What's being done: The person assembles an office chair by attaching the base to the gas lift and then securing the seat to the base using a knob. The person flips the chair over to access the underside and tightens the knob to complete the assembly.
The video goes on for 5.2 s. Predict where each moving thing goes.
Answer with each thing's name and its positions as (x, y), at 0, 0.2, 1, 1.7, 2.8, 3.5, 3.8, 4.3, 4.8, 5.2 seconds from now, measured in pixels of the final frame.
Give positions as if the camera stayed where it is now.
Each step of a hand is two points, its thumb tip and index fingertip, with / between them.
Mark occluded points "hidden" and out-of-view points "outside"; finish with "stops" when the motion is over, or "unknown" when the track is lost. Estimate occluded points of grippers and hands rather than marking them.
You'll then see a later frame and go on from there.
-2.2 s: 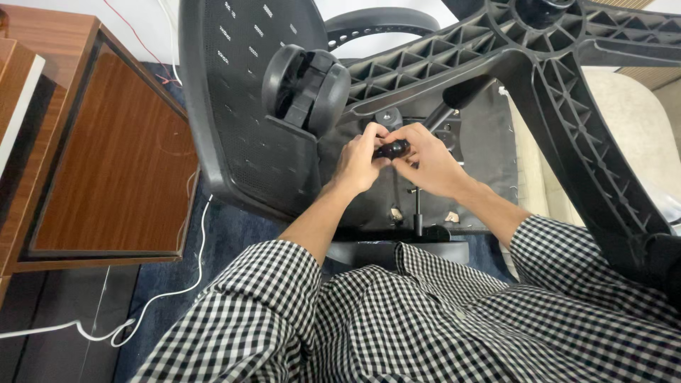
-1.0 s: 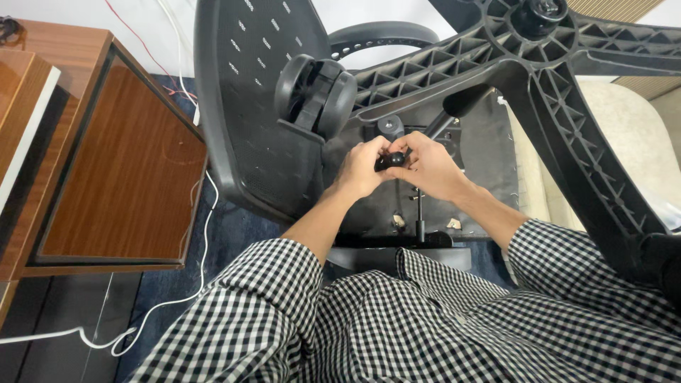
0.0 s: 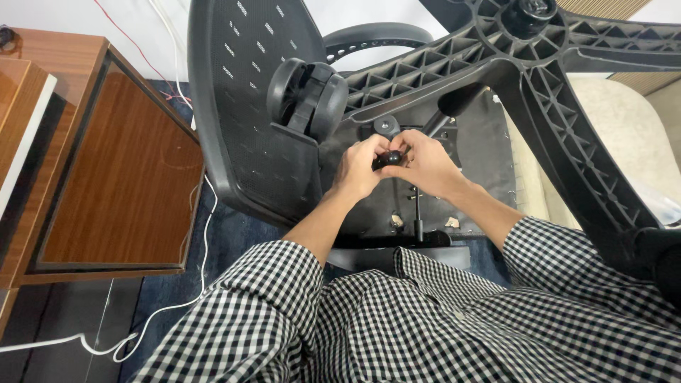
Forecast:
right hand: (388, 175)/(397, 155) (392, 166)/(387, 147) (386, 173)/(384, 147) (385, 174)/(392, 156) (384, 174)/(385, 151) (388, 171)/(386, 150) (382, 180)/(386, 157) (387, 176)/(393, 154) (390, 171)/(397, 151) (386, 171)/(391, 151)

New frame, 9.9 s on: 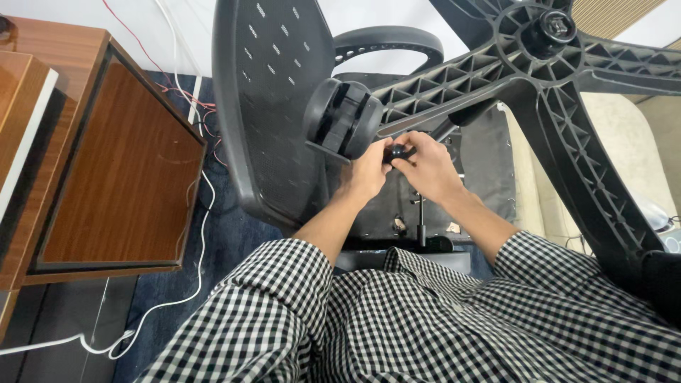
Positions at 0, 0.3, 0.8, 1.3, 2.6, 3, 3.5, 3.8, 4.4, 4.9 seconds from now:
left hand: (392, 164)/(390, 139) (390, 170)/(391, 148) (390, 177)/(387, 157) (389, 176)/(389, 156) (394, 175)/(392, 154) (387, 172)/(390, 151) (395, 165)/(394, 140) (397, 173)/(400, 149) (399, 177)/(400, 153) (395, 174)/(394, 152)
right hand: (396, 163)/(402, 148) (392, 171)/(401, 147) (391, 177)/(392, 156) (394, 177)/(390, 156) (390, 178)/(403, 156) (396, 176)/(396, 155) (392, 157)/(396, 142) (393, 166)/(406, 149) (394, 176)/(409, 155) (389, 171)/(412, 158)

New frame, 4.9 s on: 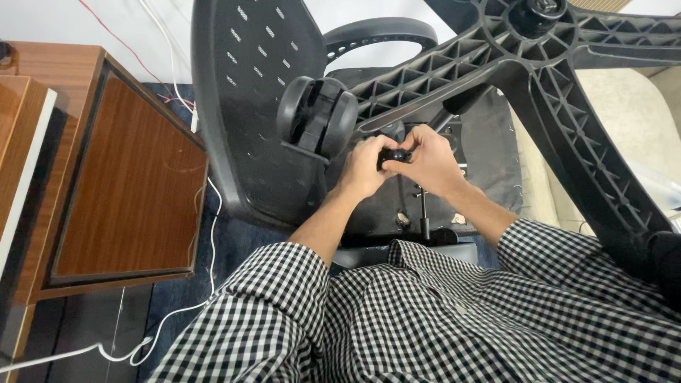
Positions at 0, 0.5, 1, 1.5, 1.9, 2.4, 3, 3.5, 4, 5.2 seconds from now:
left hand: (394, 169)/(392, 147) (396, 169)/(390, 145) (388, 167)/(383, 145) (387, 166)/(388, 145) (385, 168)/(385, 143) (379, 166)/(386, 143) (395, 172)/(383, 148) (394, 174)/(387, 148) (382, 171)/(387, 150) (391, 165)/(384, 143)
right hand: (388, 167)/(411, 152) (394, 162)/(403, 151) (396, 165)/(386, 139) (390, 165)/(388, 143) (393, 164)/(385, 145) (396, 161)/(406, 145) (390, 171)/(392, 150) (390, 171)/(396, 150) (388, 174)/(396, 155) (394, 161)/(387, 141)

